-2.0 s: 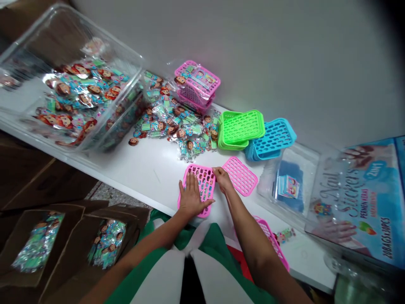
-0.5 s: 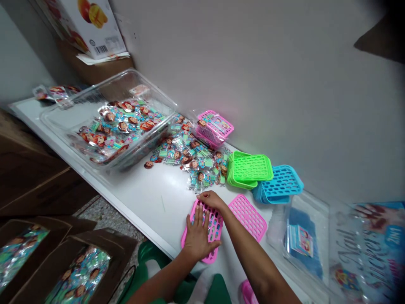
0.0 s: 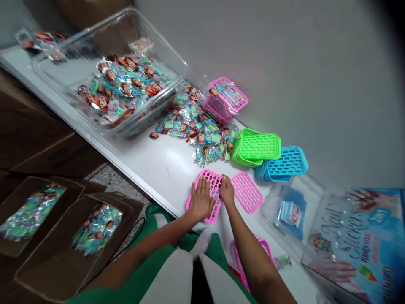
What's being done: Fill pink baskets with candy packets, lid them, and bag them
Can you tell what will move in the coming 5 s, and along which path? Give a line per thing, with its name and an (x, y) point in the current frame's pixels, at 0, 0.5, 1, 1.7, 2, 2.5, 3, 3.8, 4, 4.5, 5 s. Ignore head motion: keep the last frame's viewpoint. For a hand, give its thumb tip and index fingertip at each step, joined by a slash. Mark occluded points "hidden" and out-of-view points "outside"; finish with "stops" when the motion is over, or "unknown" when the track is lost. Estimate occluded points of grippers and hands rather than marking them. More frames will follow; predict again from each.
pink lidded basket filled with candy: (206, 195) (209, 196) (212, 193) (210, 191) (211, 189) (214, 194) (216, 196) (223, 197) (223, 197) (216, 199) (212, 197)
cartoon label card: (291, 214) (291, 214) (291, 214) (291, 214) (291, 214) (291, 214) (291, 214) (293, 207) (297, 210) (214, 195) (211, 194)
left hand: (216, 197)/(209, 180) (197, 186)/(200, 183) (200, 190)/(200, 188) (204, 172)/(204, 172) (209, 177)/(215, 169) (211, 187)/(215, 173) (218, 203)/(228, 192) (219, 207)/(236, 201) (218, 207)/(234, 200) (206, 185)/(206, 173) (200, 187)/(198, 173)

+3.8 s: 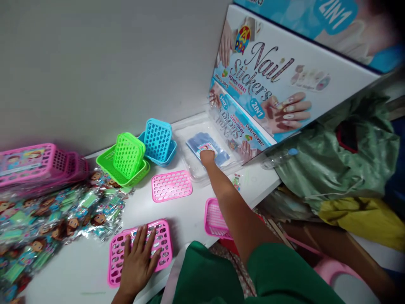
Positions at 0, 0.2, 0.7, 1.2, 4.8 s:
pink lidded basket filled with candy: (140, 252) (140, 252) (140, 260) (140, 259) (145, 251)
cartoon label card: (206, 151) (208, 151) (140, 255) (141, 253) (145, 252)
stack of cartoon label cards: (206, 152) (206, 152) (206, 152) (206, 152) (197, 166)
left hand: (158, 250)/(156, 230) (158, 250)/(157, 230) (114, 272)/(105, 260) (118, 276)/(106, 263) (117, 249)/(123, 252)
right hand: (205, 156)/(204, 156) (206, 152)/(206, 153) (144, 257)/(136, 254) (139, 274)/(136, 259) (193, 168)/(200, 165)

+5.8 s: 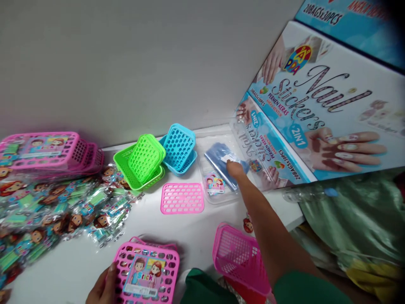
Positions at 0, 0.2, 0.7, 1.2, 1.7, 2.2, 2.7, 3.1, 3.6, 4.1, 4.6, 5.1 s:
pink lidded basket filled with candy: (146, 274) (144, 275) (145, 276) (145, 277) (150, 281) stops
white-backed label card: (229, 160) (222, 164) (216, 184) stops
clear plastic bag: hidden hidden (226, 161) (225, 161) (232, 153) outside outside outside outside outside outside outside
left hand: (117, 265)/(120, 269) (116, 264)/(120, 269) (117, 265)/(120, 268) (116, 265)/(119, 269) (91, 269)/(89, 261) outside unknown
right hand: (229, 166)/(229, 163) (227, 166)/(225, 166) (222, 174)/(224, 173) (226, 171)/(227, 172) (231, 156)/(235, 158) outside outside outside outside (3, 219)/outside outside outside

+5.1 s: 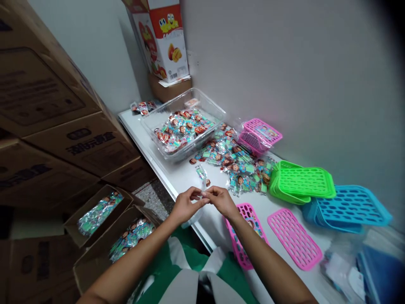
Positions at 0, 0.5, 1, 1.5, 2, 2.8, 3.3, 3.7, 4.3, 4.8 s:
clear plastic bag: (197, 205) (202, 214) (202, 219) (194, 213) (203, 222) (205, 211) (208, 222) (203, 205) (206, 201) (201, 205)
left hand: (208, 203)/(204, 195) (207, 209)/(203, 207) (204, 205)/(201, 204) (190, 185)/(185, 192) (191, 185)/(184, 190) (193, 222)/(194, 225) (198, 211)/(193, 203) (186, 198)/(190, 195) (180, 199)/(181, 193) (190, 188)/(191, 186)
right hand: (204, 193)/(205, 197) (208, 209)/(212, 210) (216, 208)/(216, 200) (194, 228)/(200, 207) (211, 210)/(213, 213) (206, 189)/(205, 193) (200, 204)/(209, 206) (219, 194)/(218, 197) (231, 206)/(228, 205) (215, 221)/(214, 218)

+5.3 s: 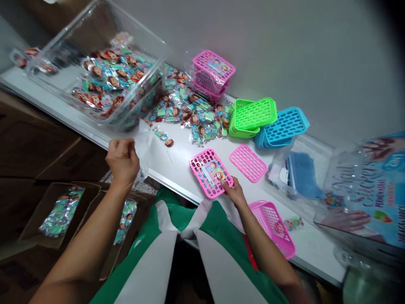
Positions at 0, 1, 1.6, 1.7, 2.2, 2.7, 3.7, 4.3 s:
pink lidded basket filled with candy: (211, 173) (215, 188) (215, 194) (216, 194) (218, 192) (215, 187) (214, 185) (217, 184)
cartoon label card: (215, 173) (218, 188) (222, 195) (222, 196) (223, 194) (220, 189) (234, 201) hidden
clear plastic bag: (140, 150) (169, 155) (183, 159) (183, 159) (182, 157) (182, 155) (180, 157) (181, 159)
left hand: (132, 144)/(136, 141) (186, 156)/(187, 157) (203, 171)/(203, 172) (203, 171)/(203, 173) (196, 166)/(196, 167) (193, 159)/(194, 159) (198, 162)/(199, 164) (210, 163)/(210, 159)
right hand: (223, 181)/(227, 176) (210, 166)/(210, 169) (214, 176)/(210, 170) (213, 177)/(209, 172) (212, 178)/(208, 175) (214, 166)/(207, 161) (212, 166)/(209, 160) (212, 164)/(215, 152)

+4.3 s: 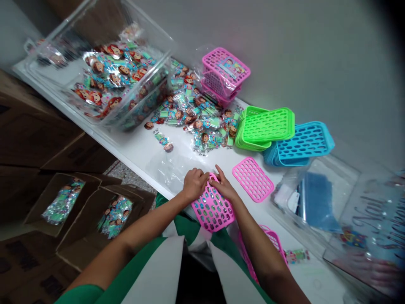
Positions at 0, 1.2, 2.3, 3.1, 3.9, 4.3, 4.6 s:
pink lidded basket filled with candy: (213, 204) (211, 202) (211, 200) (206, 196) (208, 203) (203, 207) (200, 209)
clear plastic bag: (177, 171) (190, 162) (166, 172) (165, 167) (182, 160) (177, 163) (185, 159)
left hand: (208, 179)/(209, 174) (194, 190)/(197, 189) (202, 197)/(204, 195) (200, 187)/(195, 182) (203, 195)/(184, 176) (201, 198)/(195, 180) (196, 202)/(190, 187)
right hand: (211, 181)/(216, 166) (218, 187)/(216, 183) (216, 188)/(212, 180) (197, 160)/(189, 152) (201, 156)/(204, 156) (195, 161)/(200, 161) (206, 167)/(211, 168)

